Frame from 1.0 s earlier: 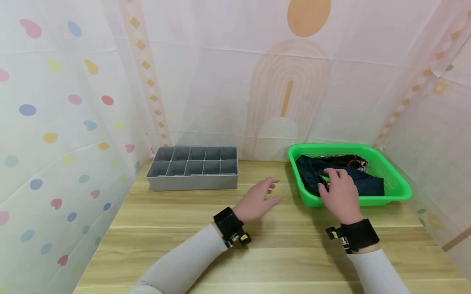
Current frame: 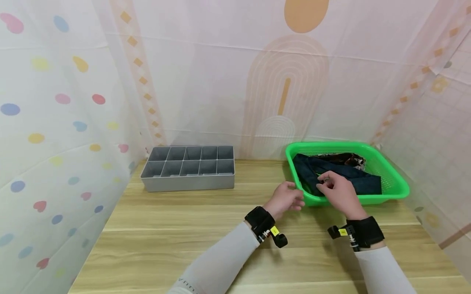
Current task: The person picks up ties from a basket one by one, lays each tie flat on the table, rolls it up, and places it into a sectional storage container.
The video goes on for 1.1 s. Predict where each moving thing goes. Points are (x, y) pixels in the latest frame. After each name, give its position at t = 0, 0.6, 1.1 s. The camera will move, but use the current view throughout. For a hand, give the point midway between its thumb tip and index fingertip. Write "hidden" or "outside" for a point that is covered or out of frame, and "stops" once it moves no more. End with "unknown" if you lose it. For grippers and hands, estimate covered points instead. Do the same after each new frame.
left hand: (289, 187) (291, 186) (287, 177)

